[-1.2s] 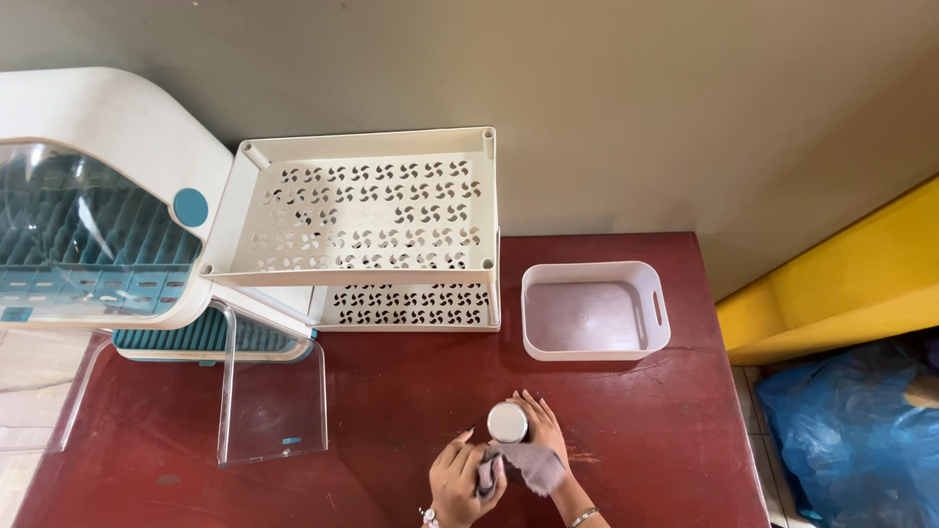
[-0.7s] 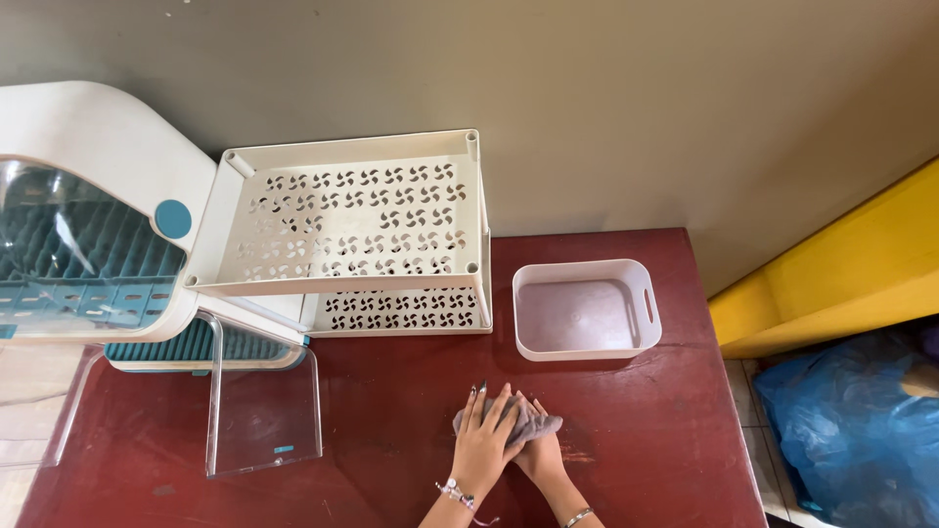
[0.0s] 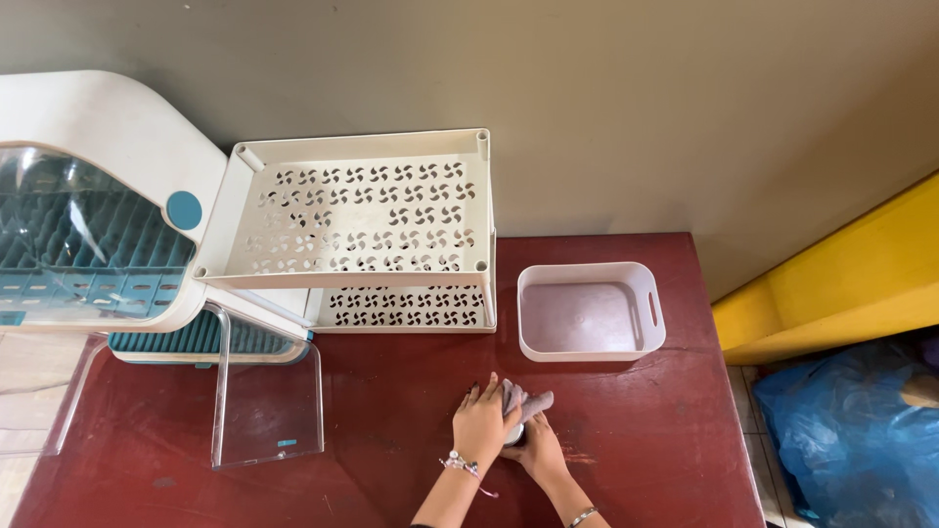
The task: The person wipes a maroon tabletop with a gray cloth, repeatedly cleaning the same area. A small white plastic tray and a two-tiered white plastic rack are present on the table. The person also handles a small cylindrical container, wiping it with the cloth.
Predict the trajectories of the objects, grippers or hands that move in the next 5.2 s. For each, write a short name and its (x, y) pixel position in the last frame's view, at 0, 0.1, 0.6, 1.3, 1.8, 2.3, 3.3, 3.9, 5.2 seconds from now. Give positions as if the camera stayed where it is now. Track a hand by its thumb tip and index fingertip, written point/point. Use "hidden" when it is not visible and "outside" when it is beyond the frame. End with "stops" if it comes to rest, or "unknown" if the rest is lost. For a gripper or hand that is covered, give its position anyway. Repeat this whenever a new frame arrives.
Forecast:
gray cloth: (521, 402) (520, 401) (527, 435) (492, 433) (483, 435) (489, 421) (488, 421) (486, 412) (481, 425)
left hand: (519, 405)/(501, 383) (518, 402)/(502, 379) (522, 458)/(519, 408) (481, 427)/(478, 412) (476, 435)/(474, 421) (473, 421)/(467, 400) (480, 415)/(469, 409) (488, 408)/(478, 409) (497, 415)/(473, 424)
right hand: (499, 452)/(512, 403) (500, 452)/(514, 407) (511, 427)/(508, 398) (498, 450)/(505, 402) (495, 449)/(495, 399) (506, 436)/(529, 402) (509, 456)/(521, 409) stops

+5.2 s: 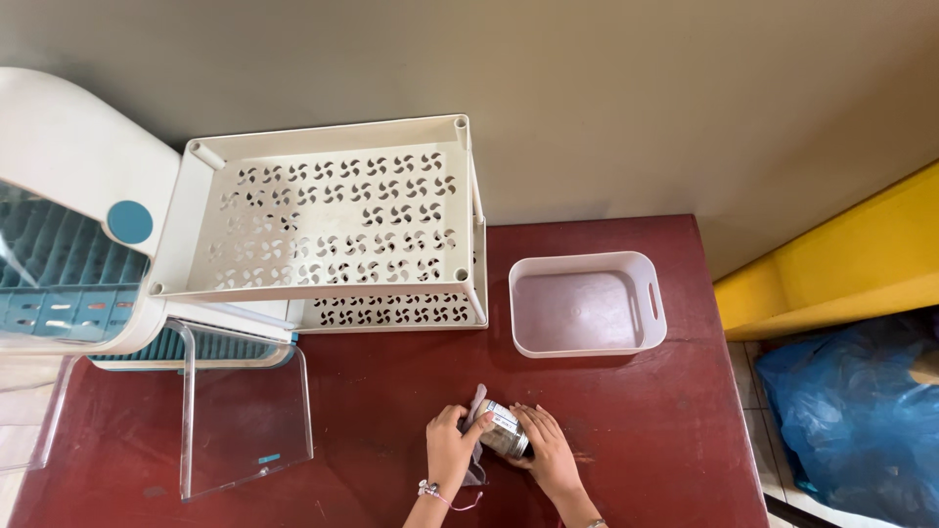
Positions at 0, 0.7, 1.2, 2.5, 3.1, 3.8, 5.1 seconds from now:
gray cloth: (475, 428) (476, 428) (477, 426) (477, 410) (482, 402) (486, 397) (518, 396)
small labeled jar with white lid: (502, 430) (503, 430) (506, 427) (500, 419) (504, 412) (511, 412) hidden
left hand: (492, 418)/(468, 426) (494, 417)/(474, 420) (493, 412)/(475, 413) (488, 413)/(474, 408) (492, 409)/(482, 399) (493, 408)/(483, 394) (511, 407)/(507, 383)
right hand: (508, 459)/(513, 408) (511, 455)/(514, 407) (514, 456)/(517, 406) (512, 447)/(522, 392) (529, 432)/(533, 391) (531, 429)/(537, 393) (544, 414)/(550, 395)

